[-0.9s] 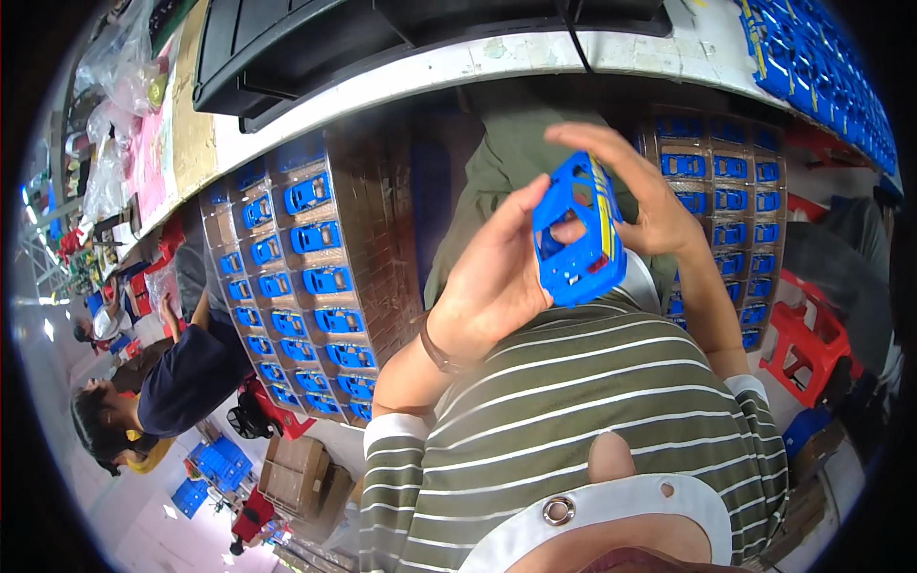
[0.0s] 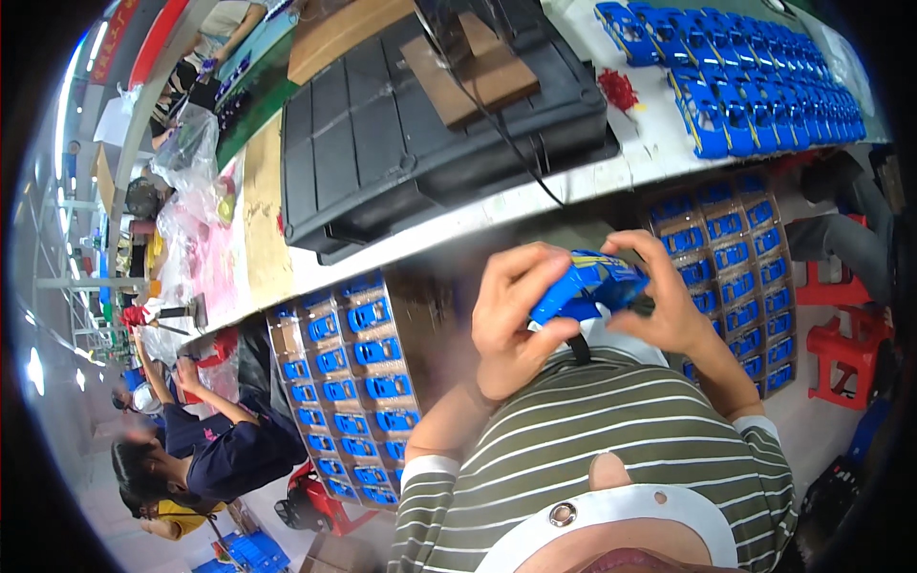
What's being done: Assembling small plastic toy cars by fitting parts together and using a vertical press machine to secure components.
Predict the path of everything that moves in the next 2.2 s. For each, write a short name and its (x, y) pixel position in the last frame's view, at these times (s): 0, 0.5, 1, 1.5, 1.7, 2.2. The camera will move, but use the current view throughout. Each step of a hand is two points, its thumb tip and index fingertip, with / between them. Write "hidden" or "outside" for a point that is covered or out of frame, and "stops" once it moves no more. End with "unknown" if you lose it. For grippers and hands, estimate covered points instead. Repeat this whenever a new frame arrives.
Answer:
blue toy car shell: (589, 286) (617, 148) (577, 84) (576, 77) (574, 66) (576, 62)
left hand: (589, 324)/(565, 258) (519, 129)/(567, 127) (487, 98)/(540, 89) (475, 93)/(527, 84) (473, 85)/(528, 80) (473, 80)/(532, 77)
right hand: (605, 322)/(613, 245) (612, 215)/(649, 89) (565, 139)/outside (568, 143)/outside (567, 132)/outside (583, 146)/outside

